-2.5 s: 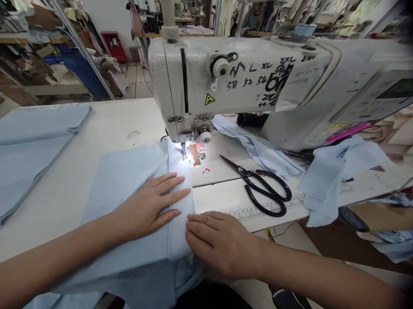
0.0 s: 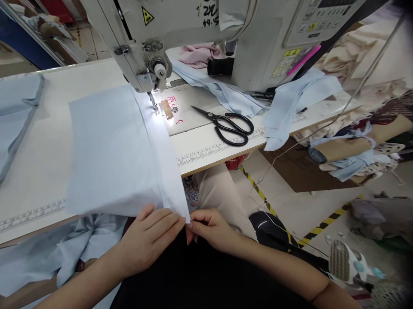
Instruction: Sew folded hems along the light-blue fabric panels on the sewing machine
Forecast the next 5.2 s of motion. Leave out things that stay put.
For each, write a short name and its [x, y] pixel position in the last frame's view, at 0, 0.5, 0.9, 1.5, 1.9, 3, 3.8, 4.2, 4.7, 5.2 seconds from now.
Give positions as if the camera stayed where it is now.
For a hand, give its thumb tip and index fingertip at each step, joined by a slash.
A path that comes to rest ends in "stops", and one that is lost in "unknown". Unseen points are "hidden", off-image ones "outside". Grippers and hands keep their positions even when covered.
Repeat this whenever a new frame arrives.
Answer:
light-blue fabric panel: [123, 154] [124, 155] [122, 157] [113, 155] [110, 154] [104, 133] [99, 123] [99, 118] [100, 116] [101, 114]
left hand: [168, 227]/[184, 223] [171, 225]/[184, 222] [176, 221]/[184, 222] [158, 159]/[163, 145] [154, 163]/[162, 145] [148, 139]/[157, 130] [142, 127]/[151, 123] [142, 132]/[151, 134] [147, 129]/[152, 133] [148, 130]/[159, 131]
right hand: [183, 222]/[190, 240] [201, 203]/[189, 239] [196, 213]/[188, 232] [177, 224]/[175, 226] [166, 211]/[167, 222] [159, 150]/[158, 158] [158, 126]/[156, 133] [162, 124]/[158, 125] [163, 127]/[162, 132] [165, 131]/[163, 136]

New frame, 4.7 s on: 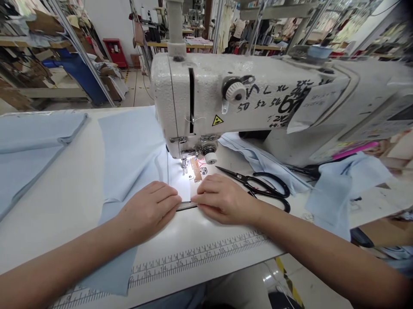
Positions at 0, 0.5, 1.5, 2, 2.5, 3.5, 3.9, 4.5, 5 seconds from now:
light-blue fabric panel: [132, 182] [134, 181] [132, 176] [134, 160] [128, 156] [14, 207] [70, 205] [94, 175] [105, 175]
left hand: [178, 202]/[182, 203] [180, 204]/[191, 203] [165, 196]/[186, 196] [169, 177]/[185, 178] [164, 172]/[172, 167] outside [161, 190]/[162, 172] [168, 167]/[169, 161] [175, 186]/[182, 177]
right hand: [198, 202]/[193, 204] [199, 209]/[194, 210] [198, 202]/[188, 201] [192, 192]/[187, 178] [198, 187]/[192, 177] [116, 247]/[129, 198] [162, 256]/[163, 212] [185, 210]/[184, 183] [189, 207]/[186, 182]

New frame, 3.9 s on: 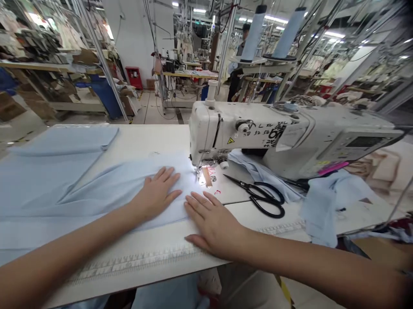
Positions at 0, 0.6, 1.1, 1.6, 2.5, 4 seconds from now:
light-blue fabric panel: [119, 193] [137, 173] [145, 173] stops
left hand: [181, 190]/[180, 177] [187, 172]/[187, 168] [193, 186]/[198, 181] [191, 184]/[197, 177] [192, 184]/[201, 183] [189, 187]/[201, 190]
right hand: [184, 239]/[184, 206] [202, 206]/[200, 185] [204, 203]/[201, 184] [205, 203]/[201, 182] [208, 196]/[202, 183] [214, 179]/[209, 182]

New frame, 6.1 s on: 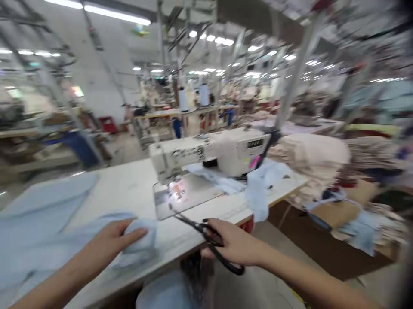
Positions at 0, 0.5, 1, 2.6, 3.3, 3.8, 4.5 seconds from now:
black scissors: [212, 238] outside [206, 251] [217, 191] stops
right hand: [202, 253]/[210, 240] outside [198, 264]/[210, 260] outside [205, 284]/[202, 283] unknown

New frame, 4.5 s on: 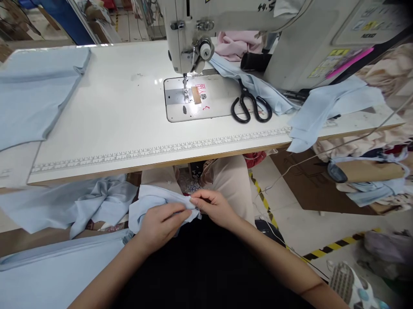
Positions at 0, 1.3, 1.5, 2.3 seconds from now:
light-blue fabric panel: [158, 206] [157, 212] [156, 213] [185, 212]
left hand: [182, 214]/[190, 212] [181, 226]/[188, 225] [181, 225]/[187, 226] [155, 221]/[147, 226]
right hand: [189, 201]/[189, 205] [192, 215]/[193, 220] [192, 217]/[192, 223] [238, 193]/[240, 192]

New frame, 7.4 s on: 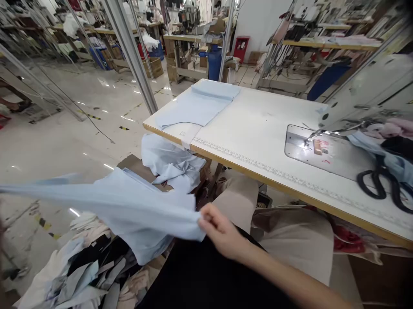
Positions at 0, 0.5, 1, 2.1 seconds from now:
light-blue fabric panel: [126, 209] [139, 215] stops
light-blue fabric panel: [173, 163] [173, 163] [173, 163] [185, 174]
right hand: [201, 217]/[204, 220] [175, 215]/[178, 214] [183, 209]/[185, 208] [210, 185]/[216, 190]

